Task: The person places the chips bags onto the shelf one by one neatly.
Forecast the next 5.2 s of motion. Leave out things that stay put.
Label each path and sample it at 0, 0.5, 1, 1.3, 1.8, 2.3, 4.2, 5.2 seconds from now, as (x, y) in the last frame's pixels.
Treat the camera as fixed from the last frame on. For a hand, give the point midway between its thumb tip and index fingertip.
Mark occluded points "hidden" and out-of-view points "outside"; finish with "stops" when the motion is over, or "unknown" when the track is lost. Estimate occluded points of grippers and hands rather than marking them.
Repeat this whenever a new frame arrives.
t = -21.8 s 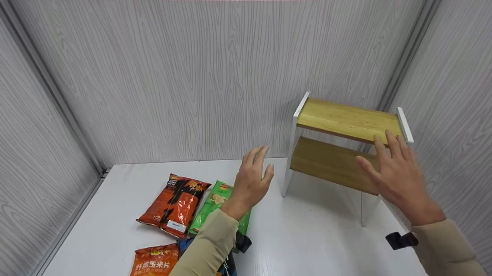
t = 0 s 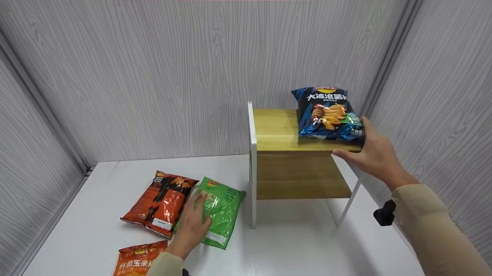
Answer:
left hand: (205, 200) (214, 213) unknown

